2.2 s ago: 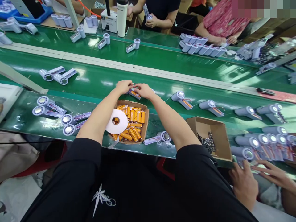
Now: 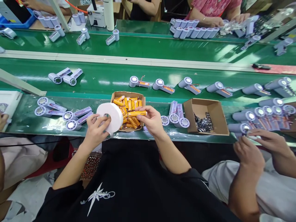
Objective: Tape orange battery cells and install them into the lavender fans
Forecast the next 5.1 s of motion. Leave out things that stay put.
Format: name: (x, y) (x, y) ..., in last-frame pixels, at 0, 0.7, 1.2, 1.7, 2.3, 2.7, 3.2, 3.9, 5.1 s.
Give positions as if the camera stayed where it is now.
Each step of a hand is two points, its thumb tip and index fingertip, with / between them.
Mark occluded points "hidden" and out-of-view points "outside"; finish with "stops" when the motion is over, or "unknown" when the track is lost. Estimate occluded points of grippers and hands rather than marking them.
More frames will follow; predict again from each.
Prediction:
white tape roll: (110, 117) (119, 117) (127, 122) (123, 114) (124, 111) (124, 112) (123, 115) stops
lavender handheld fan: (73, 78) (73, 78) (73, 78) (73, 78) (73, 78) (73, 78) (91, 77) (119, 81) (125, 80)
orange battery cell: (137, 113) (138, 116) (172, 97) (148, 119) (148, 120) (148, 130) (158, 126) (141, 74) (131, 82)
left hand: (104, 126)/(111, 119) (111, 124)/(124, 122) (120, 133)/(130, 126) (139, 125)/(139, 115) (136, 117)/(135, 118) (140, 123)/(139, 126) (99, 82)/(96, 79) (118, 86)/(119, 86) (126, 85)/(127, 81)
right hand: (136, 115)/(140, 110) (133, 121)/(133, 118) (162, 102)/(159, 94) (140, 123)/(134, 112) (140, 124)/(135, 114) (135, 135)/(129, 128) (150, 133)/(146, 123) (136, 80)/(136, 71) (133, 89)/(130, 86)

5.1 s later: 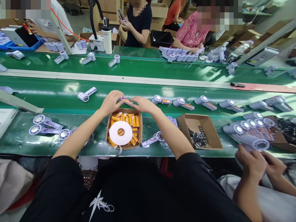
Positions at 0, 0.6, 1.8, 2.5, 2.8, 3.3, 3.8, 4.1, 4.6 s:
white tape roll: (121, 133) (109, 129) (109, 130) (120, 130) (127, 137) (123, 131) (123, 129) (123, 133) (123, 133)
lavender handheld fan: (123, 100) (146, 101) stops
lavender handheld fan: (86, 95) (86, 95) (86, 95) (86, 95) (86, 95) (86, 95) (86, 95) (86, 95) (105, 91)
orange battery cell: (128, 102) (150, 104) stops
orange battery cell: hidden hidden (126, 136) (154, 126) (151, 130) (141, 143) (136, 150) (146, 150) (148, 147)
left hand: (124, 103)/(125, 99) (104, 142)/(111, 134) (101, 138)/(112, 132) (119, 139)/(123, 132) (127, 148)/(132, 140) (128, 139)/(130, 131) (134, 138)/(132, 141) (126, 103)/(125, 103) (111, 99)/(108, 95)
right hand: (131, 106)/(128, 103) (114, 161)/(114, 161) (123, 128)/(124, 130) (151, 115)/(150, 111) (153, 118)/(151, 113) (130, 140)/(126, 132) (125, 149)/(128, 150) (134, 142)/(131, 135) (149, 143)/(146, 137)

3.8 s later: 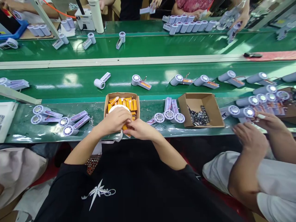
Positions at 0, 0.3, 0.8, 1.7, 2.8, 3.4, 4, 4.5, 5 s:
white tape roll: (119, 113) (120, 117) (120, 117) (120, 117) (120, 117) (110, 124) (108, 123) (115, 124) (114, 122)
lavender handheld fan: (102, 81) (102, 81) (101, 77) (108, 85) (113, 81) (126, 80) stops
orange battery cell: (125, 126) (133, 125) (145, 126) (113, 84) (118, 83) (131, 82) stops
orange battery cell: hidden hidden hidden hidden hidden hidden (132, 109) (130, 117) (131, 120)
left hand: (130, 120)/(129, 124) (121, 87)/(121, 88) (107, 85)/(104, 82) (109, 83)/(110, 83) (115, 127)/(121, 120) (106, 135)/(113, 128) (104, 135)/(110, 128) (111, 133)/(119, 126) (107, 130)/(121, 125)
right hand: (123, 132)/(126, 133) (131, 124)/(128, 118) (146, 124)/(144, 119) (113, 86)/(110, 83) (117, 85)/(116, 82) (114, 153)/(118, 155) (129, 115)/(125, 106) (130, 118)/(133, 119) (128, 124)/(128, 116)

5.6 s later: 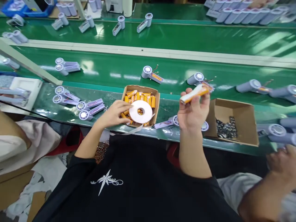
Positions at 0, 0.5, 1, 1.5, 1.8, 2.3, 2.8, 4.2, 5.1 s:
white tape roll: (141, 112) (140, 112) (140, 112) (140, 112) (140, 112) (140, 112) (140, 112) hidden (131, 114)
lavender handheld fan: (90, 113) (96, 106) (131, 79) (135, 79) (137, 80) (140, 77) (144, 74) (164, 77) (164, 77)
orange battery cell: (195, 94) (196, 117) (149, 65) (140, 74) (140, 78) (144, 77) hidden (170, 80) (170, 80)
left hand: (128, 120)/(130, 107) (95, 110)/(97, 108) (129, 80)/(131, 80) (135, 76)/(136, 76) (138, 75)/(139, 76) (139, 74)/(140, 75) (145, 81)/(147, 76) unknown
right hand: (197, 94)/(201, 88) (192, 120)/(203, 115) (145, 72)/(147, 62) (140, 80)/(138, 74) (139, 83)/(138, 80) (140, 79)/(141, 78) unknown

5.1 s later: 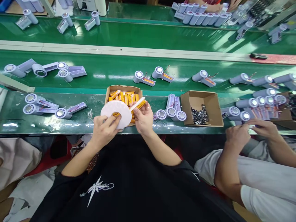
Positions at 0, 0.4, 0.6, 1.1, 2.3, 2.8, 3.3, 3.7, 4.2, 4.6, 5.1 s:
white tape roll: (116, 115) (124, 108) (124, 108) (124, 108) (124, 108) (117, 105) (112, 111) (108, 115) (116, 116) (118, 114) (129, 120)
lavender handheld fan: (70, 75) (70, 75) (75, 72) (114, 74) (152, 70) stops
orange battery cell: (138, 105) (164, 94) (171, 101) (138, 70) (158, 72) stops
orange battery cell: hidden hidden hidden hidden hidden hidden hidden (134, 106) (133, 112) (141, 108) (156, 102)
left hand: (119, 127)/(123, 118) (114, 107)/(117, 101) (85, 76)/(85, 75) (114, 80)/(115, 80) (121, 94)/(124, 85) (108, 115)/(118, 107) unknown
right hand: (136, 104)/(140, 97) (163, 92)/(169, 81) (168, 103)/(175, 95) (135, 73)/(136, 65) (138, 87)/(134, 84) (117, 136)/(120, 138) (110, 125)/(112, 118) (132, 111)/(134, 105) (130, 118)/(130, 108) (136, 109)/(136, 101) (155, 102)/(156, 92)

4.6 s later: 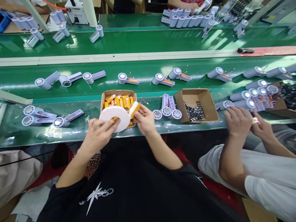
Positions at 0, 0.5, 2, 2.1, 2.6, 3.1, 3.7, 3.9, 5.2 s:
white tape roll: (115, 118) (125, 123) (124, 119) (124, 119) (118, 109) (120, 110) (120, 110) (120, 110) (93, 118)
lavender handheld fan: (92, 77) (92, 77) (92, 77) (92, 77) (92, 77) (113, 78) (114, 79) (116, 77) (129, 84)
orange battery cell: (135, 110) (148, 104) (146, 107) (146, 108) (160, 96) (147, 77) (118, 82) (119, 80) (135, 87)
left hand: (112, 129)/(121, 121) (127, 135)/(131, 125) (122, 128)/(127, 121) (122, 129)/(128, 122) (118, 105)/(120, 101) (113, 83)/(113, 83) (118, 76)/(119, 77) (118, 76)/(119, 76) (93, 129)/(97, 122)
right hand: (131, 112)/(130, 105) (147, 104)/(148, 94) (144, 109)/(153, 101) (141, 110)/(150, 103) (158, 96)/(168, 85) (143, 82)/(146, 71) (119, 85)/(118, 82) (119, 86)/(118, 82) (111, 114)/(107, 113)

